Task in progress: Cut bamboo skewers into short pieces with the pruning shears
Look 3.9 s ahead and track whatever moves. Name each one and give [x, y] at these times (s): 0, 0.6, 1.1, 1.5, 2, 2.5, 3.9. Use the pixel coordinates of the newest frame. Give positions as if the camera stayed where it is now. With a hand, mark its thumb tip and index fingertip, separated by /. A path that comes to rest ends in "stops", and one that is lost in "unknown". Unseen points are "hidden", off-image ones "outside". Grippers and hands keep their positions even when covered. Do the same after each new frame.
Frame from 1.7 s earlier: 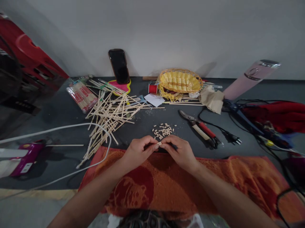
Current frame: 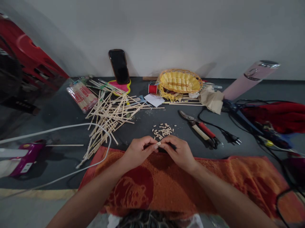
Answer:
small pale bamboo piece: [159, 144] [159, 144] [159, 143] [159, 143] [159, 143] [159, 144] [134, 127]
left hand: [157, 145]/[159, 147] [157, 145]/[159, 146] [156, 145]/[158, 146] [156, 145]/[158, 146] [157, 145]/[158, 147] [157, 146]/[157, 147] [134, 131]/[136, 131]
right hand: [161, 144]/[160, 146] [161, 144]/[160, 145] [162, 144]/[160, 146] [161, 144]/[160, 145] [162, 144]/[160, 145] [161, 144]/[160, 145] [175, 132]/[169, 130]

